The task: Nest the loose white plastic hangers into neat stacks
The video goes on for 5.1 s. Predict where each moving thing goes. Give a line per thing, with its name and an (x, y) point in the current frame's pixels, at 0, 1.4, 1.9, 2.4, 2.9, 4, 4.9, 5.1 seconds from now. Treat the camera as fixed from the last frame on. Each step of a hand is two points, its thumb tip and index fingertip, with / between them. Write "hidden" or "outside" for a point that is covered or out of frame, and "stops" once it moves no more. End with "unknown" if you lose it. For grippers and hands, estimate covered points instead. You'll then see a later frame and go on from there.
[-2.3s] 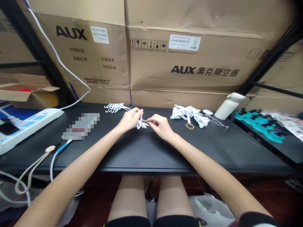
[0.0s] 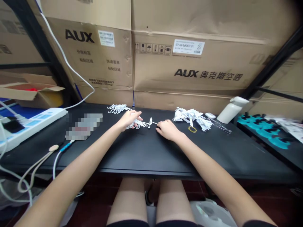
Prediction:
stack of white plastic hangers: (137, 123) (141, 123) (142, 124) (143, 125) (136, 120) (141, 123) (143, 123) (144, 124)
white plastic hanger: (151, 122) (146, 119) (143, 121) hidden hidden hidden hidden hidden
white plastic hanger: hidden hidden hidden hidden hidden (151, 116) (145, 120) (144, 121)
left hand: (142, 113)/(139, 117) (145, 111)/(142, 118) (145, 112)/(144, 118) (149, 116)/(145, 118) (139, 107)/(137, 112) (147, 112)/(144, 117) (147, 112)/(146, 117) (149, 115)/(148, 117)
right hand: (157, 128)/(158, 131) (152, 125)/(151, 124) (150, 126)/(149, 125) (148, 126)/(147, 126) (145, 134)/(145, 122) (155, 120)/(157, 118) (150, 124)/(151, 122) (149, 124)/(151, 123)

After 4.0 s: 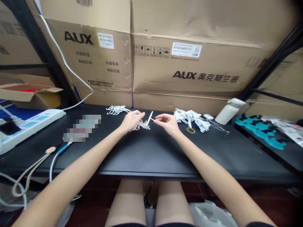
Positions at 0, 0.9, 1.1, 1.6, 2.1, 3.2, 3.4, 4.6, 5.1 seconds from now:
white plastic hanger: (150, 118) (144, 121) (143, 123) hidden hidden hidden hidden hidden hidden
white plastic hanger: hidden hidden hidden hidden (144, 124) (155, 112) (149, 119) hidden hidden
left hand: (146, 114)/(143, 119) (146, 114)/(145, 119) (148, 116)/(147, 119) (143, 114)/(142, 115) (139, 111)/(138, 113) (143, 112)/(142, 114) (145, 114)/(143, 116) (148, 116)/(145, 116) (142, 112)/(141, 114)
right hand: (154, 122)/(156, 119) (149, 125)/(150, 123) (148, 126)/(150, 124) (150, 123)/(149, 122) (150, 132)/(149, 127) (162, 116)/(163, 114) (156, 122)/(157, 119) (150, 125)/(152, 123) (147, 131)/(146, 123)

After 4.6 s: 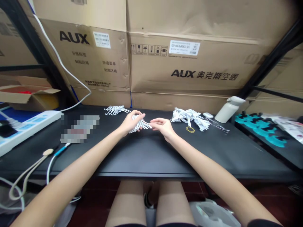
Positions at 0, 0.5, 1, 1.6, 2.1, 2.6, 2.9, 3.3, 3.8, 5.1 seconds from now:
white plastic hanger: hidden hidden (148, 125) (152, 120) (146, 119) (144, 120) (144, 121) (145, 121) (145, 120) hidden
left hand: (146, 115)/(143, 116) (140, 112)/(140, 114) unknown
right hand: (149, 124)/(150, 123) (145, 131)/(144, 123) (154, 129)/(152, 126) (158, 121)/(159, 119) (152, 122)/(154, 120) (151, 122)/(152, 121) (150, 126)/(149, 123) (152, 123)/(151, 122) (153, 125)/(152, 123) (150, 123)/(152, 123)

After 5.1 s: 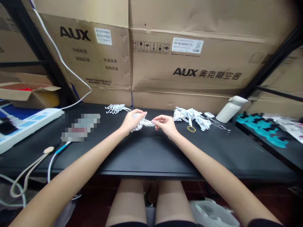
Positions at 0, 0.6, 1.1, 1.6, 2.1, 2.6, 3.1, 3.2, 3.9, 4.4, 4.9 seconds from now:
stack of white plastic hangers: (141, 123) (133, 116) (133, 115) (137, 118) (137, 119) (138, 120) (139, 121) (139, 121) (141, 123) stops
white plastic hanger: hidden (139, 122) (139, 122) (151, 124) (152, 120) (151, 120) stops
left hand: (146, 113)/(145, 115) (136, 109)/(136, 110) (134, 108)/(133, 109) (140, 113)/(139, 111) (142, 113)/(141, 112) (142, 114)/(141, 112) (144, 116)/(143, 114) (144, 116)/(143, 114) (146, 117)/(145, 115) (146, 117)/(145, 116) (147, 115)/(146, 117)
right hand: (152, 122)/(154, 121) (149, 124)/(148, 121) (148, 130)/(146, 125) (158, 126)/(155, 127) (156, 124)/(155, 125) (155, 124)/(154, 125) (155, 125)/(153, 126) (154, 125)/(153, 126) (153, 125)/(152, 124) (152, 125)/(152, 123) (151, 124)/(153, 123)

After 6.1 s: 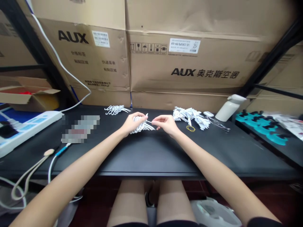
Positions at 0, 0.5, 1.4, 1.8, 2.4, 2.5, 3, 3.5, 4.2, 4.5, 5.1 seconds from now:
left hand: (148, 118)/(146, 118) (149, 123)/(147, 119) (147, 118)/(146, 116) (147, 118)/(146, 116) (152, 127)/(149, 121) (152, 128)/(150, 121) (149, 124)/(149, 121) (147, 123)/(148, 124) (150, 123)/(150, 121) (148, 120)/(149, 118) (147, 119)/(149, 116)
right hand: (152, 123)/(153, 122) (153, 123)/(154, 122) (151, 123)/(152, 122) (151, 123)/(153, 123) (148, 132)/(149, 135) (148, 131)/(149, 136) (148, 129)/(149, 133) (150, 130)/(149, 131) (149, 129)/(145, 126) (149, 127)/(144, 123) (149, 125)/(145, 124)

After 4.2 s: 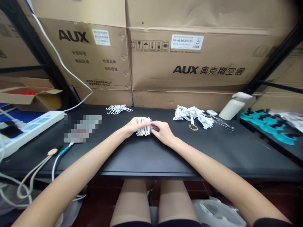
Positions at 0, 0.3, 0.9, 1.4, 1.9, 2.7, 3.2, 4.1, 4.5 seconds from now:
left hand: (152, 123)/(152, 121) (150, 119)/(151, 117) (149, 118)/(150, 115) (151, 120)/(150, 118) (149, 124)/(151, 119) (149, 120)/(150, 120) (150, 121)/(151, 120) (147, 115)/(152, 117) (149, 118)/(152, 118)

